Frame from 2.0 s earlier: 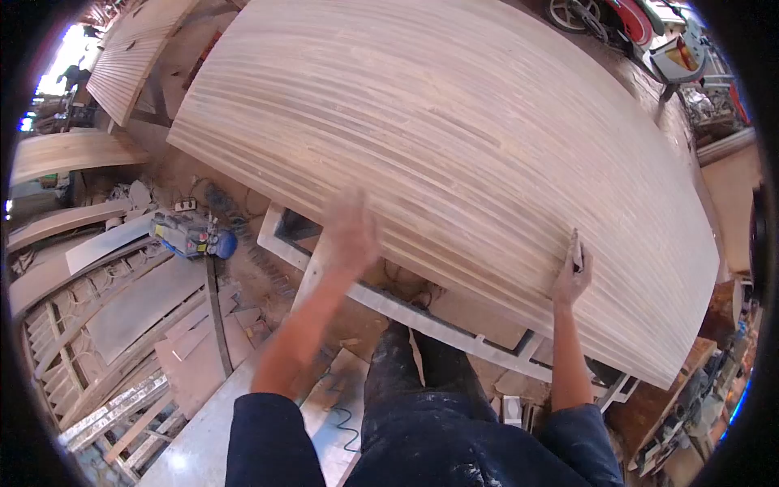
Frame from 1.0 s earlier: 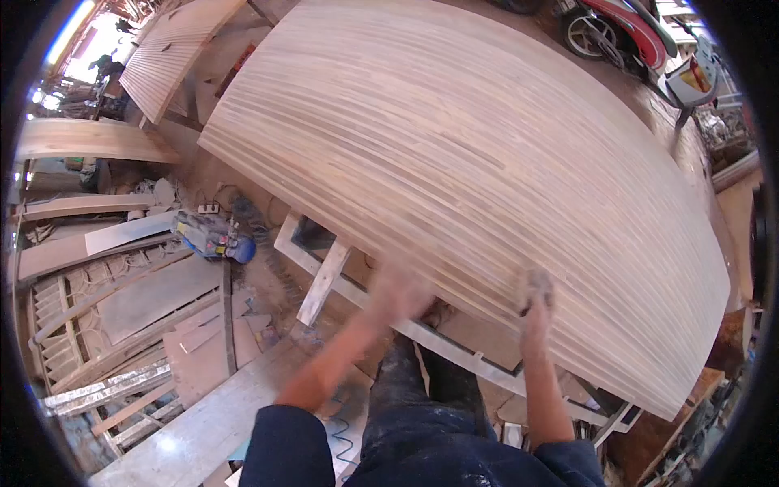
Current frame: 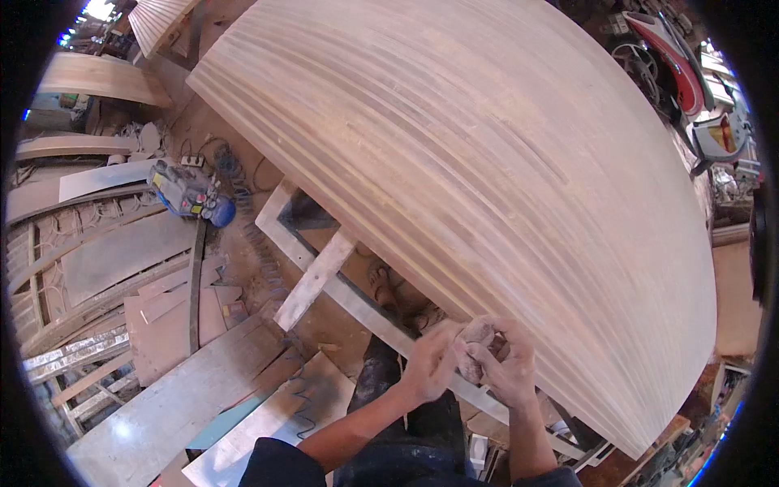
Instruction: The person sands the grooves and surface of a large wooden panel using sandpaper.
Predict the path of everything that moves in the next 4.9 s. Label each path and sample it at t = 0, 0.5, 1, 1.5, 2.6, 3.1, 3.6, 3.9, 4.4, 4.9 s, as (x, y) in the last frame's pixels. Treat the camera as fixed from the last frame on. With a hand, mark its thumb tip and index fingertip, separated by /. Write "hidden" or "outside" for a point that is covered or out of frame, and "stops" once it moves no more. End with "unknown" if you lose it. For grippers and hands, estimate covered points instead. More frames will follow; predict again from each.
folded piece of sandpaper: (475, 345) (517, 334) (481, 263) (472, 265) (482, 270) (439, 231) (431, 231) (349, 157) (383, 188) (488, 272)
left hand: (465, 341)/(471, 329) (472, 364)/(476, 354) (272, 106)/(266, 101) (255, 95)/(229, 94) (262, 93)/(238, 87) (260, 88)/(234, 90) unknown
right hand: (469, 349)/(479, 324) (535, 317)/(528, 300) (480, 262)/(474, 247) (471, 261)/(466, 246) (485, 271)/(480, 258) (439, 233)/(425, 209) (435, 241)/(423, 210) (353, 175)/(344, 152) (387, 197)/(376, 176) (484, 267)/(482, 256)

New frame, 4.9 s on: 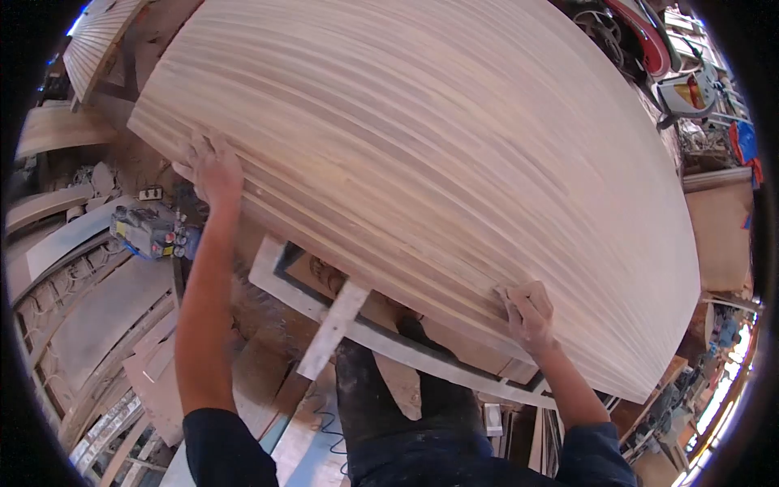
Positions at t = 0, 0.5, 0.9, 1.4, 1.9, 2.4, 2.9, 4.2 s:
folded piece of sandpaper: (508, 300) (226, 137) (152, 93) (140, 89) (148, 96) (138, 88) (145, 88) (169, 105)
left hand: (218, 139)/(194, 132) (196, 155)/(180, 138) (125, 120)/(115, 113) (131, 97)/(142, 105) stops
right hand: (502, 293)/(501, 286) (226, 136)/(225, 128) (151, 93)/(155, 89) (142, 89)/(143, 87) (145, 93)/(147, 91) (135, 87)/(138, 85) (143, 86)/(142, 84) (166, 106)/(164, 101)

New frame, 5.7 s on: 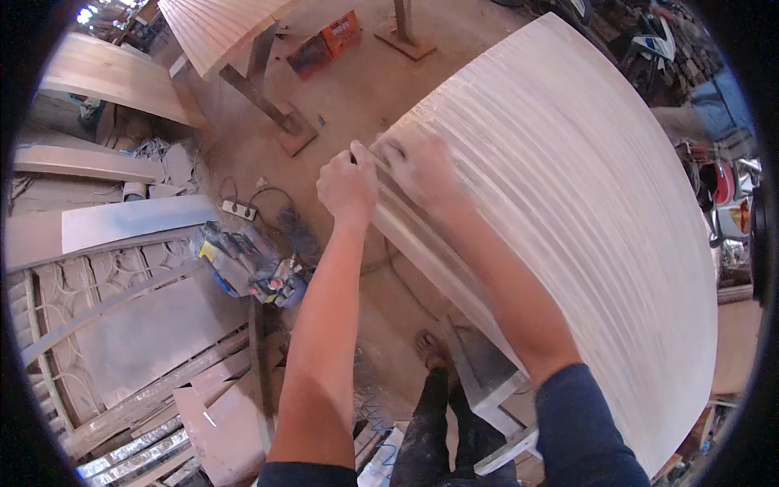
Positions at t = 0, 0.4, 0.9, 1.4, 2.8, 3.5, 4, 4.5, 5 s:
folded piece of sandpaper: (389, 150) (474, 226) (401, 161) (389, 154) (394, 157) (401, 169) (585, 361) (611, 404) (591, 371)
left hand: (357, 145)/(356, 163) (357, 143)/(355, 162) (356, 142)/(353, 162) (350, 141)/(353, 163) (364, 141)/(352, 161) (367, 141)/(353, 138) (505, 267)/(506, 239) (560, 357)/(563, 342) (531, 286)/(516, 277)
right hand: (392, 154)/(392, 151) (461, 223)/(458, 217) (402, 158)/(399, 156) (385, 149)/(384, 145) (394, 155)/(391, 147) (418, 181)/(409, 167) (582, 362)/(585, 357) (610, 403)/(613, 400) (588, 373)/(590, 366)

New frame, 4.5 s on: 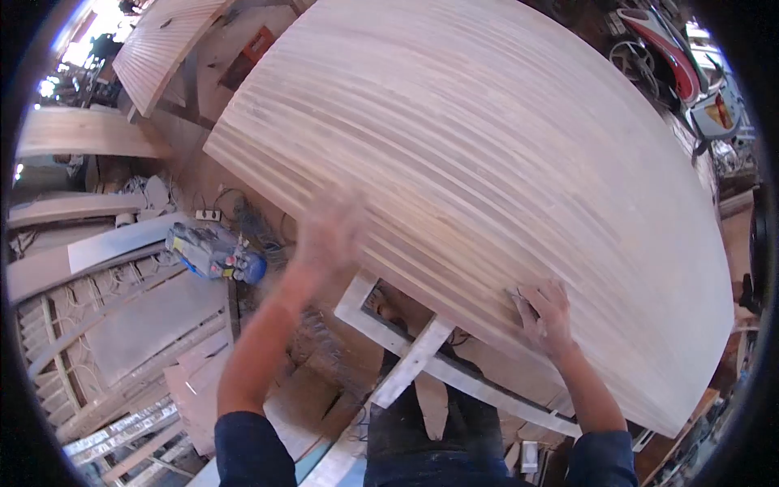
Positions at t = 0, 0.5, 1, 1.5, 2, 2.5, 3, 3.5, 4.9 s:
folded piece of sandpaper: (520, 301) (439, 243) (420, 232) (440, 246) (461, 259) (360, 197) (406, 228) (560, 324) (410, 224)
left hand: (363, 221)/(364, 205) (302, 158)/(294, 157) (293, 160)/(283, 152) (297, 162)/(282, 154) (291, 162)/(269, 155) (297, 157)/(274, 150) (298, 158)/(274, 149) (297, 158)/(273, 148) (227, 120)/(219, 118)
right hand: (518, 299)/(518, 293) (434, 245)/(433, 236) (416, 235)/(422, 229) (433, 245)/(431, 237) (458, 256)/(455, 248) (373, 204)/(362, 184) (405, 228)/(398, 213) (550, 325)/(550, 317) (404, 223)/(402, 216)

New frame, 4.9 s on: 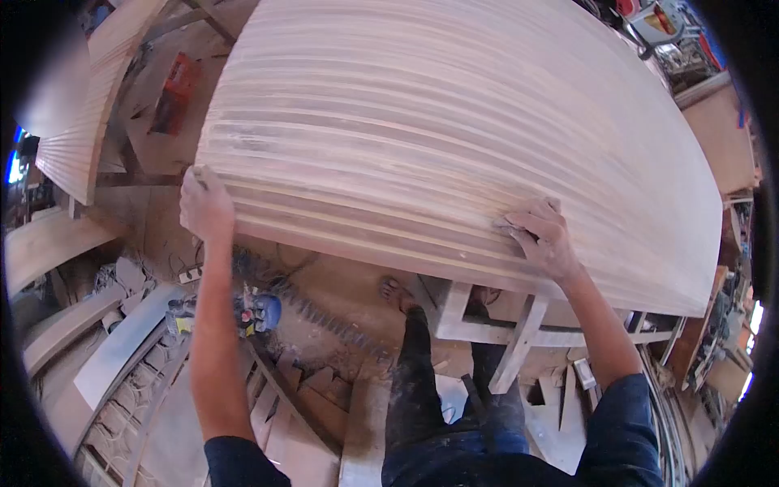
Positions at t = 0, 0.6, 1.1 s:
folded piece of sandpaper: (509, 226) (451, 209) (375, 195)
right hand: (502, 227)/(497, 220) (446, 212)/(434, 203) (370, 196)/(360, 185)

